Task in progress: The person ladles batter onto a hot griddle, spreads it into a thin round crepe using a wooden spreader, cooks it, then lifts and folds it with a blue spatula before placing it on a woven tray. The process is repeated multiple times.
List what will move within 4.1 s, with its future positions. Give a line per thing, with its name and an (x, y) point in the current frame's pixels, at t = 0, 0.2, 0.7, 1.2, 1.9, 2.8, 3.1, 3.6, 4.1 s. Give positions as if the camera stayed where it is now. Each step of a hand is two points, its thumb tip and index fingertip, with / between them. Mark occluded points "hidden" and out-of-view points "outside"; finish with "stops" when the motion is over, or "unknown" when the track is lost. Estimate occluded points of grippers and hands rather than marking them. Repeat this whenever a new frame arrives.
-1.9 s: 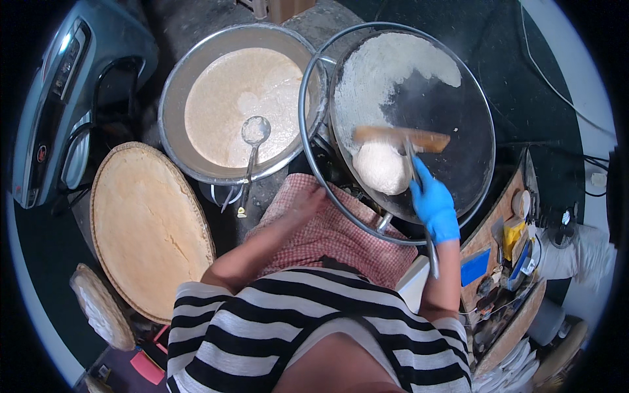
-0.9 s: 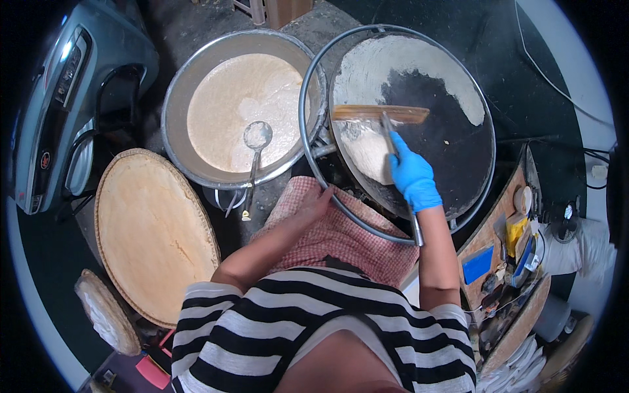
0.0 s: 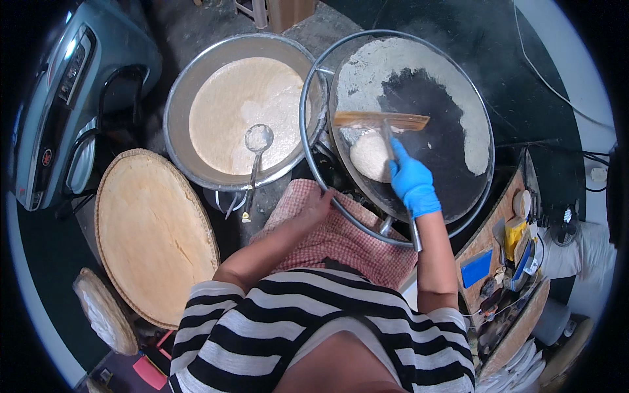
wooden T-shaped spreader with metal handle: (385, 127) (399, 157) (405, 155) (399, 136) (384, 131) (405, 98) (404, 95) (413, 116) (416, 117)
left hand: (330, 189)/(328, 192) (320, 169)/(319, 177) (306, 168)/(309, 173) (315, 152)/(315, 160) (323, 176)/(323, 183) (311, 169)/(316, 171) (302, 155)/(308, 160) (319, 188)/(325, 194) (310, 159)/(312, 162)
right hand: (394, 164)/(395, 141) (410, 198)/(410, 172) (412, 191)/(414, 166) (407, 172)/(409, 147) (395, 173)/(394, 149) (439, 120)/(431, 108) (426, 130)/(424, 114) (430, 148)/(430, 133) (431, 149)/(431, 135)

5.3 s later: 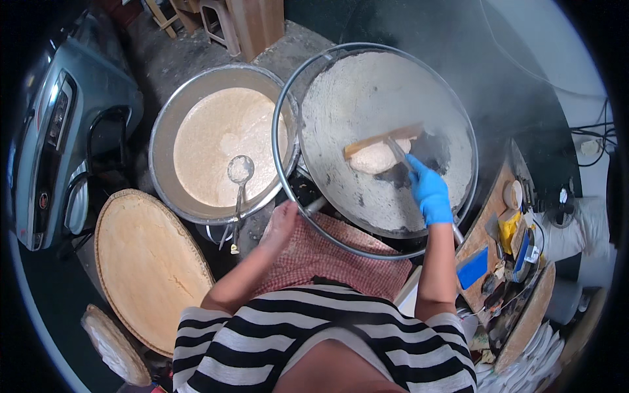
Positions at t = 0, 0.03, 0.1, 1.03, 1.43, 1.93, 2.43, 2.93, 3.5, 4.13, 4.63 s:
wooden T-shaped spreader with metal handle: (389, 141) (388, 138) (381, 125) (373, 124) (369, 124) (367, 131) (340, 129) (404, 113) (401, 176) (401, 178) (261, 143)
left hand: (294, 201)/(298, 206) (298, 209)/(302, 213) (304, 212)/(307, 215) (311, 219)/(316, 224) (278, 173)/(285, 179) (304, 203)/(306, 208) (285, 185)/(289, 187) (303, 219)/(305, 219) (319, 228)/(322, 229) (327, 233)/(328, 234) (303, 206)/(304, 212)
right hand: (407, 166)/(405, 149) (409, 166)/(407, 148) (401, 159)/(400, 141) (397, 161)/(395, 146) (392, 161)/(389, 144) (391, 166)/(389, 152) (381, 149)/(373, 138) (437, 121)/(432, 115) (406, 214)/(410, 200) (426, 190)/(424, 184) (300, 139)/(302, 139)

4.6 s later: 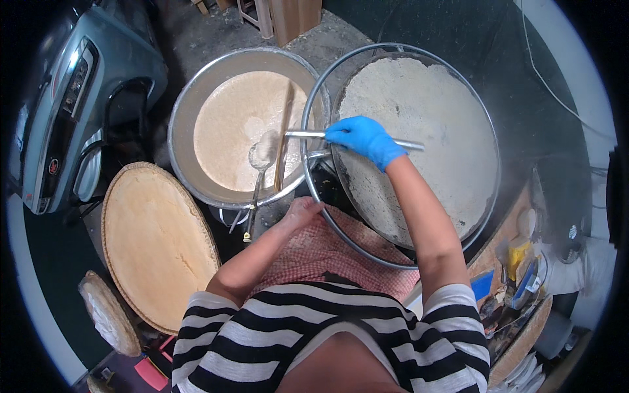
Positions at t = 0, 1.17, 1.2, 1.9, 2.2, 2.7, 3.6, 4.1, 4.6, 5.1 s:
wooden T-shaped spreader with metal handle: (290, 134) (366, 150) (362, 149) (347, 172) (372, 186) (336, 154) (324, 146) (336, 152) (346, 159) (378, 164)
wide blue spatula: (482, 285) (482, 285) (482, 285) (444, 282) (415, 244) (470, 184) (443, 172) (435, 240) (376, 254) (412, 227)
left hand: (323, 202)/(323, 209) (343, 217)/(346, 214) (340, 217)/(344, 215) (315, 221)/(334, 223) (334, 226)/(344, 231) (304, 212)/(319, 217) (300, 205)/(317, 211) (307, 212)/(324, 217) (313, 220)/(327, 222) (338, 231)/(344, 230)
right hand: (332, 135)/(333, 135) (468, 297)/(466, 304) (466, 297)/(463, 304) (448, 291)/(444, 279) (429, 243)/(418, 235) (471, 200)/(474, 186) (456, 194)/(450, 178) (434, 260)/(438, 243) (380, 266)/(376, 244) (432, 250)/(424, 225)

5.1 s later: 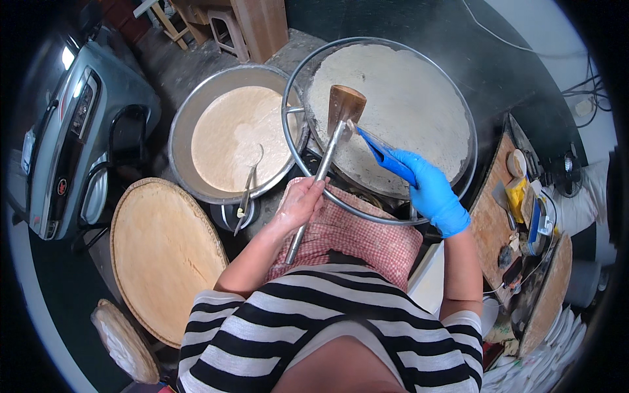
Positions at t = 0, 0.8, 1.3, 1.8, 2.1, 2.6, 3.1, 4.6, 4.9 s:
wooden T-shaped spreader with metal handle: (344, 118) (279, 113) (283, 112) (301, 112) (313, 112) (301, 113) (307, 115) (276, 115) (271, 115)
wide blue spatula: (385, 157) (351, 151) (446, 183) (401, 209) (395, 196) (424, 186) (428, 182) (366, 153) (361, 155)
left hand: (323, 182)/(331, 185) (274, 179)/(287, 177) (276, 176)/(288, 175) unknown
right hand: (413, 178)/(396, 153) (367, 166)/(354, 148) (448, 208)/(445, 187) (396, 220)/(397, 207) (393, 211)/(388, 195) (434, 205)/(430, 187) (434, 205)/(431, 185) (381, 169)/(372, 152) (377, 158)/(369, 152)

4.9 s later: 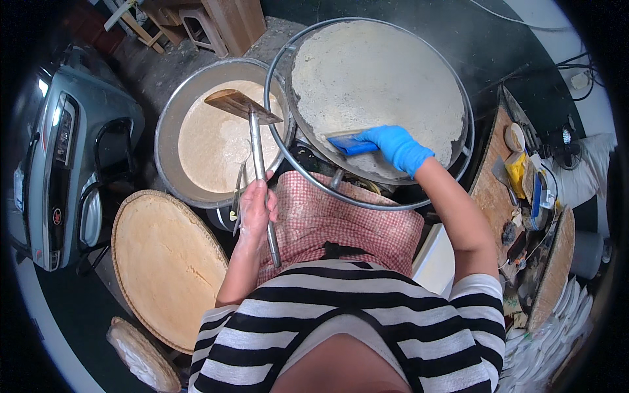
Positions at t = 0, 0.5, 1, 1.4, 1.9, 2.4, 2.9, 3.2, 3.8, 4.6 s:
wooden T-shaped spreader with metal handle: (251, 113) (263, 113) (271, 113) (262, 114) (255, 116) (267, 110) (269, 111) (261, 115) (266, 114) (260, 115)
wide blue spatula: (352, 142) (395, 190) (409, 197) (387, 178) (431, 140) (417, 147) (385, 159) (433, 128) (413, 149) (446, 158)
left hand: (261, 180)/(273, 175) (268, 180)/(280, 175) (274, 179)/(286, 173) (268, 181)/(280, 175) (263, 179)/(274, 173) (271, 176)/(283, 172) (273, 178)/(285, 172) (267, 179)/(279, 173) (271, 177)/(283, 172) (267, 179)/(279, 174)
right hand: (369, 144)/(360, 138) (403, 197)/(395, 184) (407, 208)/(403, 192) (403, 202)/(391, 178) (442, 162)/(437, 141) (430, 170)/(423, 148) (403, 179)/(394, 160) (440, 145)/(439, 130) (425, 168)/(424, 153) (450, 158)/(458, 156)

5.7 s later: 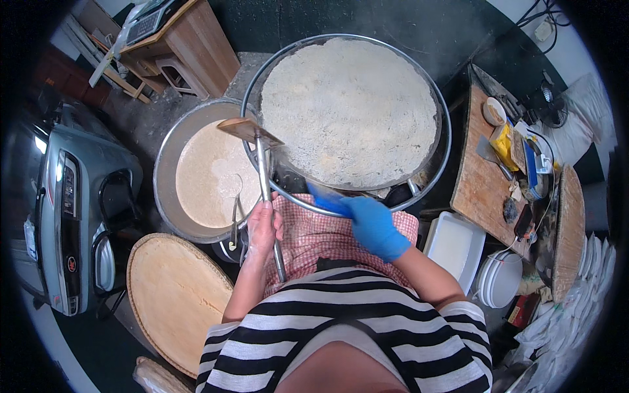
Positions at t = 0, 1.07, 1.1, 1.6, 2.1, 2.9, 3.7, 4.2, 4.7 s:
wooden T-shaped spreader with metal handle: (258, 138) (459, 261) (459, 257) hidden hidden hidden (436, 274) stops
wide blue spatula: (330, 198) (455, 290) (455, 288) (456, 277) (448, 268) (436, 203) (434, 168) (448, 189) (400, 212)
left hand: (268, 201)/(279, 194) (297, 223)/(301, 225) (293, 221)/(297, 223) (281, 220)/(284, 219) (275, 200)/(279, 201) (320, 208)/(324, 211) (319, 220)/(323, 224) (289, 199)/(295, 199) (289, 200)/(296, 203)
right hand: (354, 214)/(349, 200) (458, 293)/(447, 297) (458, 291)/(447, 296) (456, 278)/(447, 282) (452, 270)/(443, 265) (434, 227)/(437, 213) (439, 168)/(443, 168) (451, 199)/(444, 195) (404, 224)/(407, 212)

